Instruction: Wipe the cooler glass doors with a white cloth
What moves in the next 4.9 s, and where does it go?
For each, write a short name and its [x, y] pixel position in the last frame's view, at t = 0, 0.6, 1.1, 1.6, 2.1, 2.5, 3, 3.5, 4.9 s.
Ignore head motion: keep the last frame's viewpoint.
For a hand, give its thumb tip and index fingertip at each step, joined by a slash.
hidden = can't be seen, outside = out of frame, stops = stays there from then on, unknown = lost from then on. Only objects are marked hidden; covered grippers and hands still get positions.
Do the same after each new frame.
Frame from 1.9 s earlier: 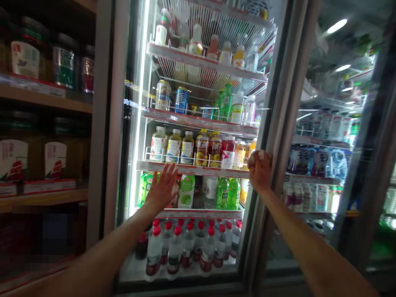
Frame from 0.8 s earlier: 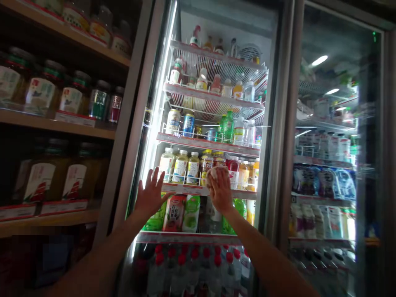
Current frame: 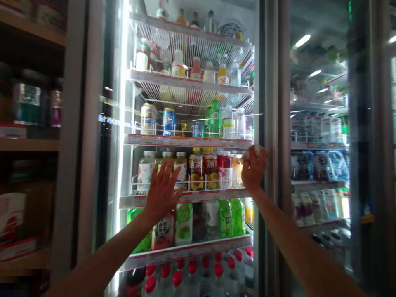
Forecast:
white cloth: [253, 154] [232, 116] [296, 66] [326, 68] [339, 55] [314, 62] [322, 64] [336, 70] [332, 86]
left hand: [180, 186]/[180, 167] [232, 77]/[233, 54] [289, 70]/[295, 58] [291, 83]/[303, 63] [295, 58]/[287, 48] [295, 60]/[287, 49] [294, 59]/[288, 50] [294, 60]/[288, 48] [289, 82]/[296, 62]
right hand: [244, 160]/[246, 149] [234, 123]/[228, 111] [292, 77]/[291, 63] [318, 72]/[317, 63] [331, 58]/[331, 51] [311, 72]/[309, 62] [322, 71]/[322, 61] [331, 77]/[332, 67] [326, 93]/[326, 84]

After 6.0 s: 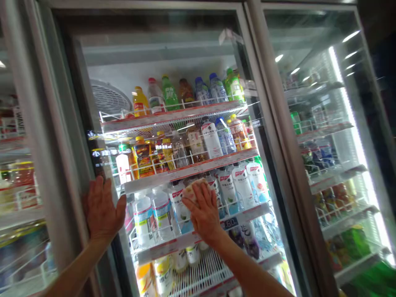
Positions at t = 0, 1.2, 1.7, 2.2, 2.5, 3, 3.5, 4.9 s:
white cloth: [194, 191] [194, 177] [182, 204] [192, 207] [244, 183] [225, 188] [230, 194] [217, 185]
left hand: [124, 197]/[108, 179] [153, 196]/[149, 178] stops
right hand: [193, 208]/[184, 197] [187, 194]/[181, 182] [185, 220]/[175, 211] [195, 223]/[185, 215] [237, 194]/[233, 180] [221, 202]/[214, 190] [224, 206]/[219, 194] [209, 201]/[203, 188]

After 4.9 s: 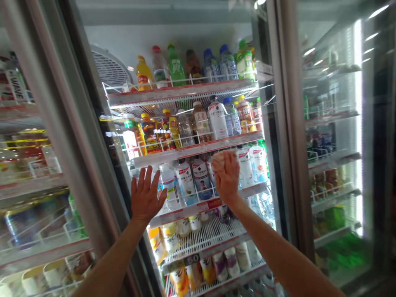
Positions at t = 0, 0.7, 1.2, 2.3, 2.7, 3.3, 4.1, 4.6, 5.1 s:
white cloth: [222, 162] [220, 146] [226, 143] [175, 144] [161, 176] [209, 178] [235, 179] [243, 183] [234, 179]
right hand: [214, 175]/[210, 164] [217, 157]/[211, 147] [223, 153]/[216, 143] [176, 160]/[166, 152] [164, 194]/[153, 190] [206, 190]/[198, 180] [227, 191]/[222, 178] [237, 191]/[233, 178] [229, 189]/[224, 176]

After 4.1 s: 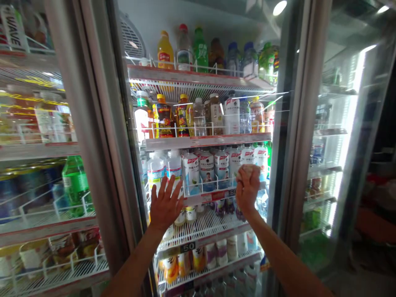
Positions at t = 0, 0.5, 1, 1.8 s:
white cloth: [247, 173] [253, 177] [246, 173] [222, 183]
left hand: [183, 196]/[182, 183] [183, 196]/[182, 183] [183, 196]/[183, 182] [169, 197]/[167, 183]
right hand: [238, 183]/[235, 170] [246, 185]/[244, 172] [239, 183]/[236, 169] [214, 195]/[209, 185]

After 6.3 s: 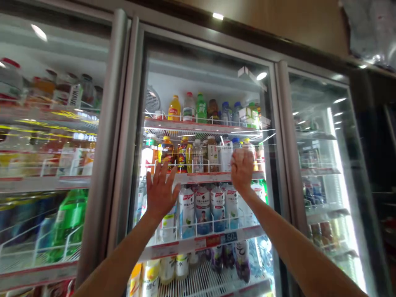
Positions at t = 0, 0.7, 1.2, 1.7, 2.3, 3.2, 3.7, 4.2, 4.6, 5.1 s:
white cloth: [241, 158] [192, 153] [200, 165] [190, 171] [220, 181] [203, 200] [232, 198] [230, 207] [197, 233] [202, 224]
left hand: [178, 184]/[176, 168] [180, 177]/[175, 162] [179, 179]/[175, 163] [169, 189]/[167, 174] [165, 194]/[166, 177] [165, 195]/[165, 178] [164, 195]/[165, 178] [164, 195]/[165, 179] [166, 217]/[169, 200] [166, 219]/[169, 203]
right hand: [234, 163]/[232, 153] [190, 168]/[183, 160] [202, 177]/[195, 170] [191, 185]/[182, 178] [214, 190]/[208, 179] [202, 215]/[193, 204] [229, 212]/[222, 199] [225, 222]/[219, 209] [194, 252]/[185, 241] [200, 242]/[191, 232]

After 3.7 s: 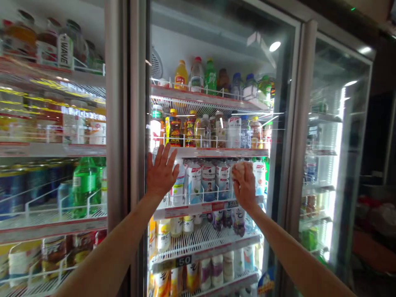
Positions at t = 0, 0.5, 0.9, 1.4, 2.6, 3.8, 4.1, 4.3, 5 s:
white cloth: [240, 171] [237, 178] [206, 199] [211, 192] [245, 200] [252, 203] [232, 197] [215, 192] [196, 173]
left hand: [177, 165]/[178, 149] [177, 165]/[178, 150] [179, 185]/[182, 169] [179, 186]/[182, 172] [180, 186]/[182, 171] [179, 186]/[183, 171] [179, 186]/[183, 171] [179, 187]/[183, 171] [203, 185]/[203, 171]
right hand: [236, 183]/[230, 171] [232, 191]/[227, 180] [204, 213]/[196, 205] [209, 206]/[201, 198] [241, 206]/[237, 195] [247, 207]/[247, 193] [230, 207]/[225, 195] [213, 206]/[205, 196] [207, 180]/[207, 162]

